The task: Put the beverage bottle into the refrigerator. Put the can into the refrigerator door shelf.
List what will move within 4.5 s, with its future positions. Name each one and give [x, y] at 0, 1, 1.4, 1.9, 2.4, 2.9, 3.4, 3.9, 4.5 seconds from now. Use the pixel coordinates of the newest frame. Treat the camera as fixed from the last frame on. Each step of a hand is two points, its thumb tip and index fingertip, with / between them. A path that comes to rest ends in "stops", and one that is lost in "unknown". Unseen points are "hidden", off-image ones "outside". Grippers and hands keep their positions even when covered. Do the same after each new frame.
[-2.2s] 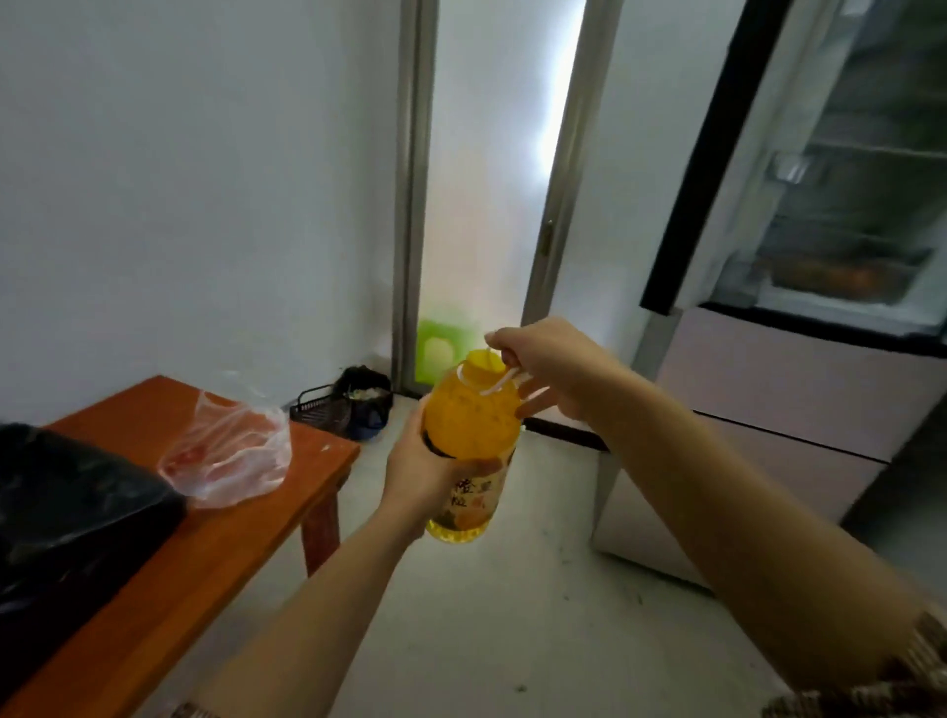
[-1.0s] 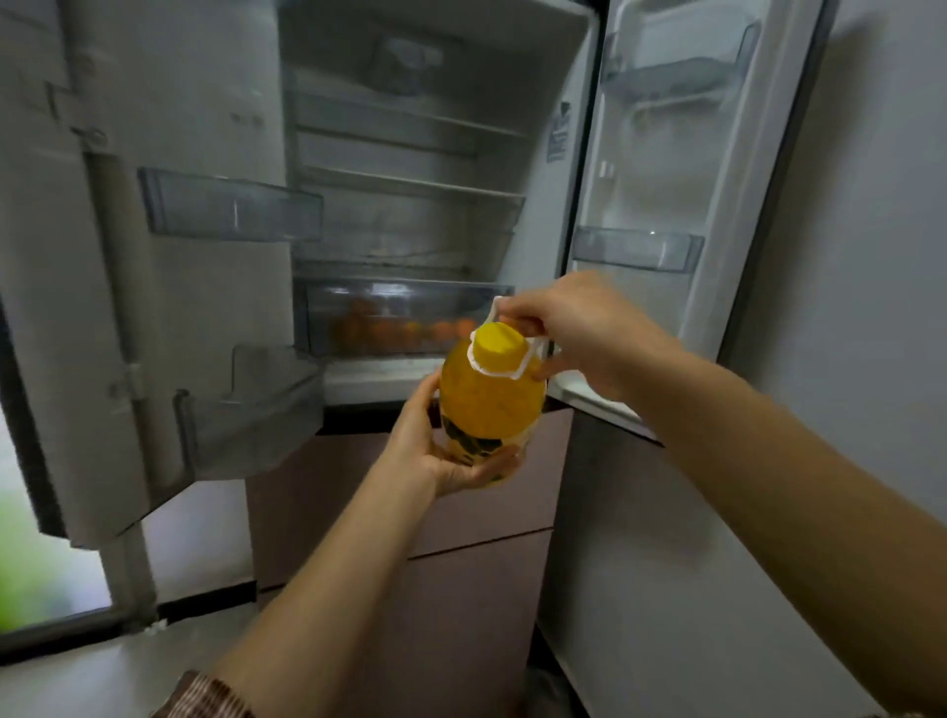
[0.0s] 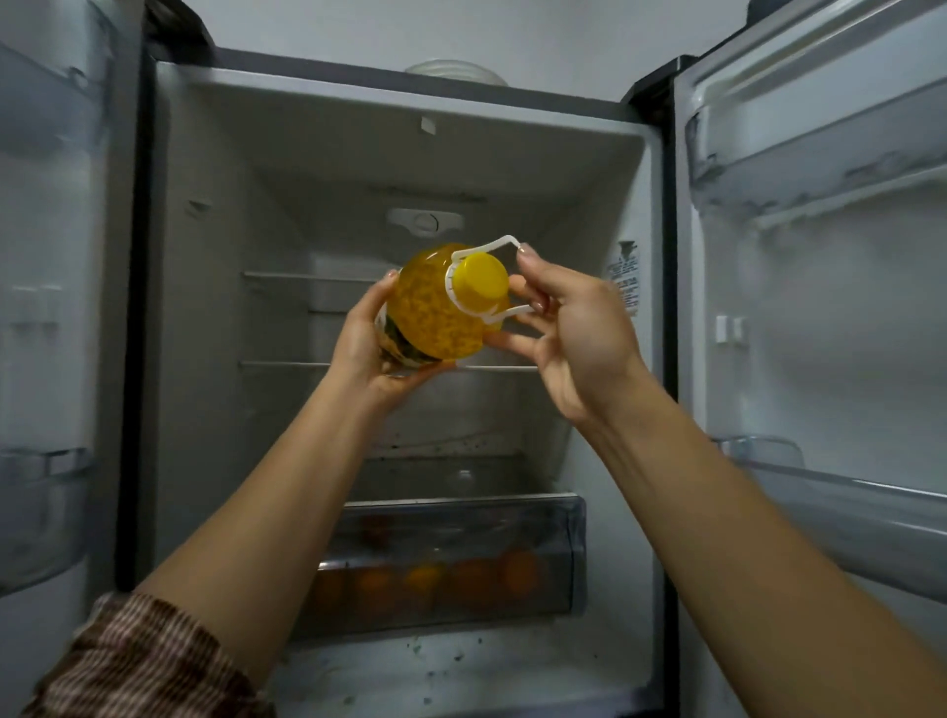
orange juice bottle: [438, 306] [396, 331] [390, 337] [406, 336] stops
left hand: [406, 272]/[424, 313] [393, 310]/[382, 318] [370, 322]/[374, 321] [373, 375]/[365, 357] [244, 661]/[248, 615] unknown
right hand: [511, 254]/[488, 286] [429, 310]/[415, 331] [408, 334]/[405, 346] [431, 361]/[441, 348] [355, 648]/[367, 577] unknown

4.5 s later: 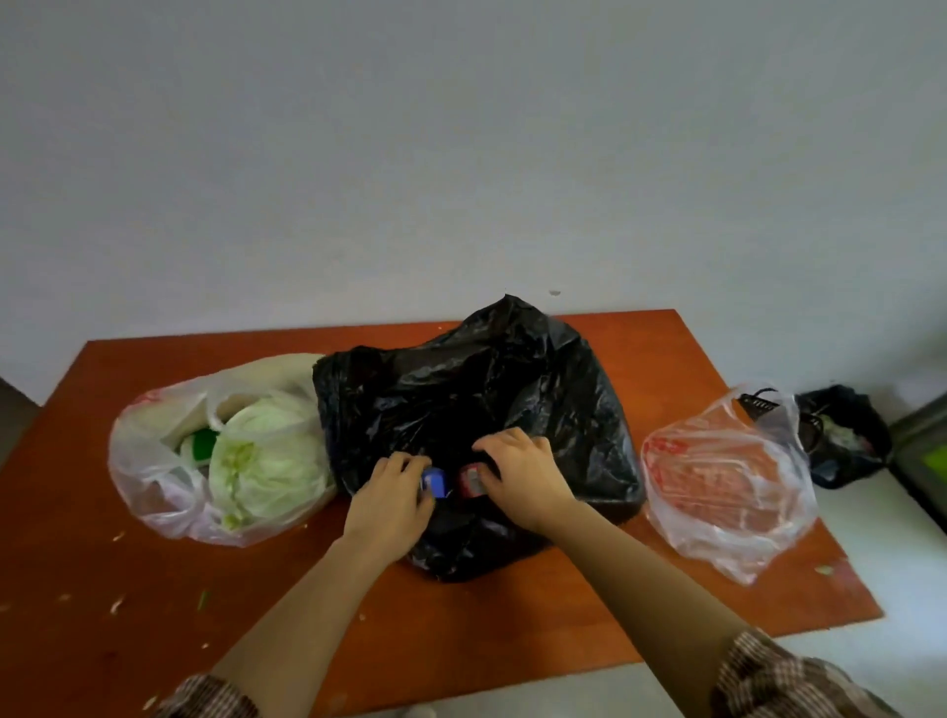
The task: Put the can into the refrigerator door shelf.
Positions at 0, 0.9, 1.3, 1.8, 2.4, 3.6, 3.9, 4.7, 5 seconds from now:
blue soda can: [434, 483] [423, 486] [429, 448] outside hidden hidden hidden hidden hidden
red cola can: [473, 480] [463, 475] [492, 457] outside hidden hidden hidden hidden hidden
left hand: [432, 479]/[428, 451] [446, 481]/[421, 491] [453, 468]/[431, 418] outside/[908, 637] unknown
right hand: [481, 460]/[475, 443] [451, 495]/[485, 475] [467, 482]/[510, 439] outside unknown

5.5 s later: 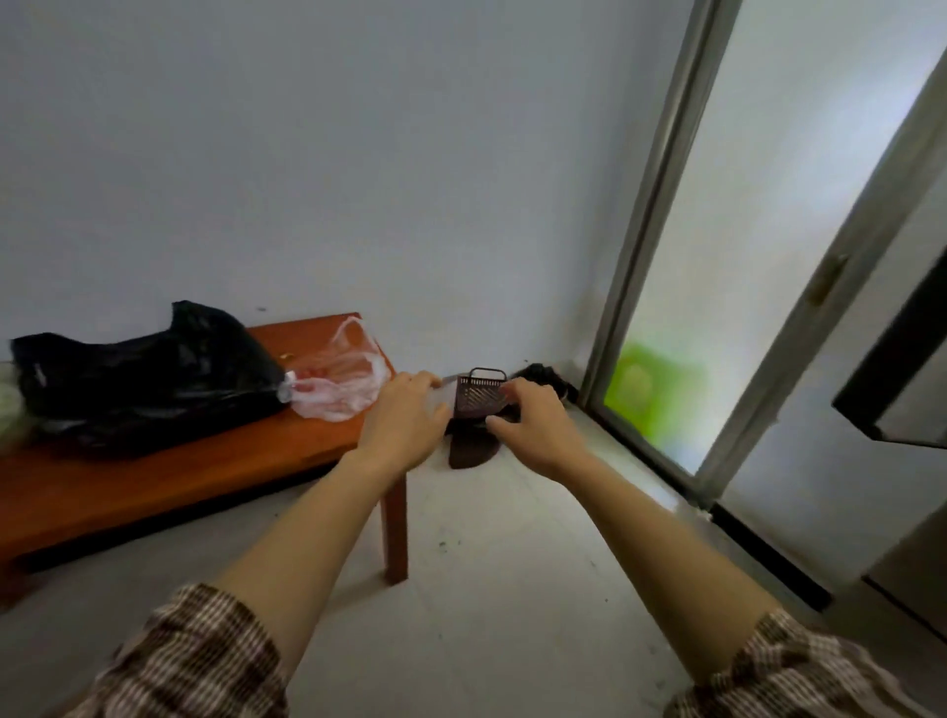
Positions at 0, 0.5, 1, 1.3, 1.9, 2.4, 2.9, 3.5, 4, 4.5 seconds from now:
red cola can: hidden hidden hidden hidden [184, 384] [200, 397] [162, 388] [159, 317] [312, 347] [625, 400]
red cola can: hidden hidden hidden hidden [206, 374] [205, 372] [189, 368] [178, 306] [321, 346] [687, 422]
black plastic bag: [148, 382] [148, 382] [148, 382] [148, 382] [166, 381] stops
left hand: [442, 398]/[438, 378] [199, 379]/[196, 368] [105, 376]/[107, 373] [115, 405]/[115, 401] [173, 387]/[182, 386] [207, 386]/[199, 404] [173, 387]/[169, 390] [168, 322]/[163, 301] [315, 360]/[321, 319] [637, 420]/[646, 355]
right hand: [489, 418]/[498, 397] [249, 387]/[263, 369] [172, 369]/[185, 358] [156, 374]/[158, 372] [236, 395]/[236, 387] [217, 376]/[232, 383] [188, 389]/[213, 380] [181, 332]/[213, 308] [326, 368]/[371, 338] [676, 429]/[756, 392]

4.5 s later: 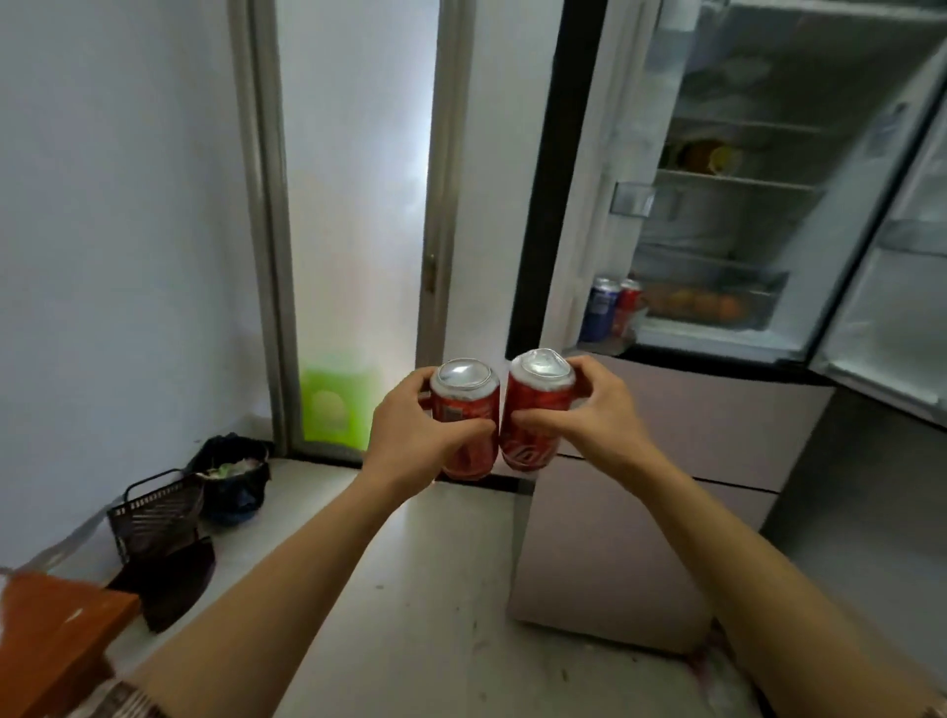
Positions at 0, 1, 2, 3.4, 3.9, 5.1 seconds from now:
red cola can: [465, 419] [681, 127] [657, 174] hidden hidden hidden
red cola can: [536, 410] [716, 132] [685, 173] hidden hidden hidden
left hand: [489, 428]/[463, 376] [708, 124]/[688, 104] [655, 164]/[630, 129] [125, 435]/[98, 405] outside outside
right hand: [518, 420]/[542, 370] [704, 119]/[712, 108] [654, 169]/[654, 157] [216, 415]/[217, 386] outside outside

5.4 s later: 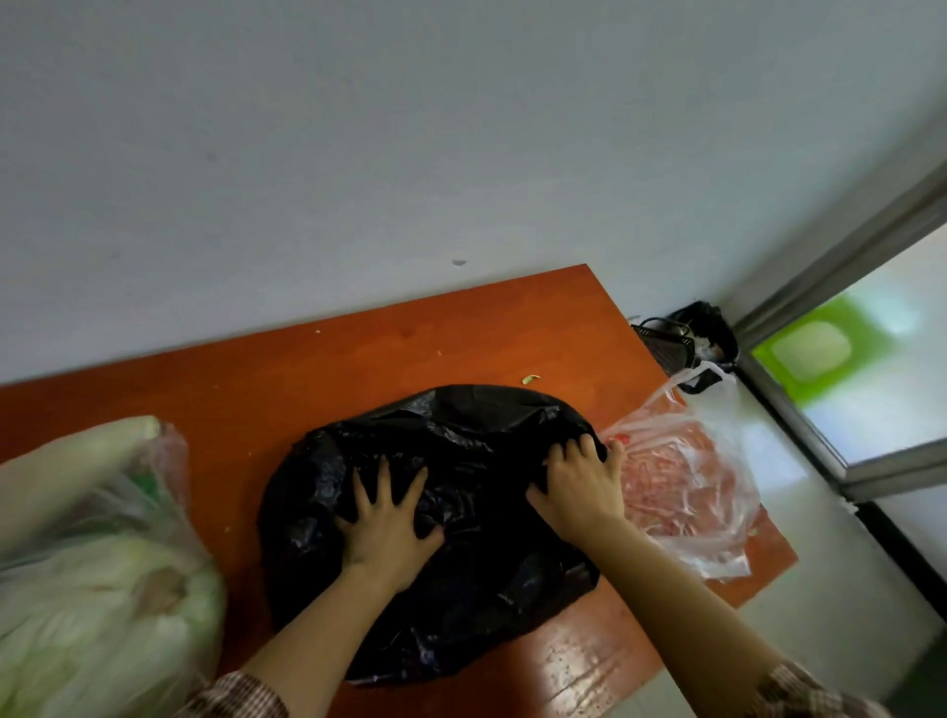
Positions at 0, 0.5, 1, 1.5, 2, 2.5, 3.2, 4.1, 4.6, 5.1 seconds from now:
red cola can: hidden hidden [505, 525] [522, 535] [533, 534] [575, 548] hidden hidden hidden hidden
black plastic bag: [441, 526] [438, 523] [430, 522] [430, 517] [459, 507] stops
left hand: [447, 523]/[422, 461] [446, 523]/[423, 463] [444, 527]/[422, 470] [441, 528]/[423, 469] [508, 554]/[507, 496] [592, 580]/[572, 527] unknown
right hand: [527, 476]/[553, 453] [521, 509]/[539, 449] [507, 537]/[527, 465] [555, 473]/[575, 511] [574, 499]/[576, 497] [634, 534]/[616, 526] unknown

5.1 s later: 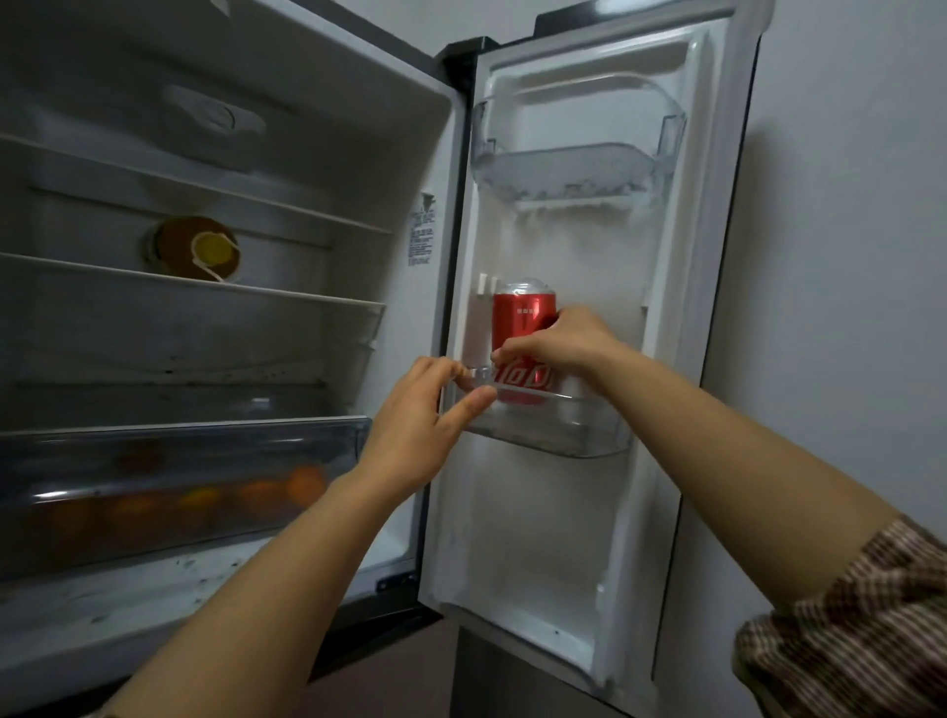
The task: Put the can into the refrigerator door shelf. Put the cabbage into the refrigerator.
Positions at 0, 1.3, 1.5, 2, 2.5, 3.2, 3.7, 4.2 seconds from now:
red cola can: [522, 340] [553, 375] [553, 375] hidden hidden hidden hidden hidden
left hand: [492, 387]/[479, 389] [234, 502]/[230, 438] outside unknown
right hand: [491, 357]/[516, 344] [332, 425]/[338, 392] outside/[32, 595] unknown

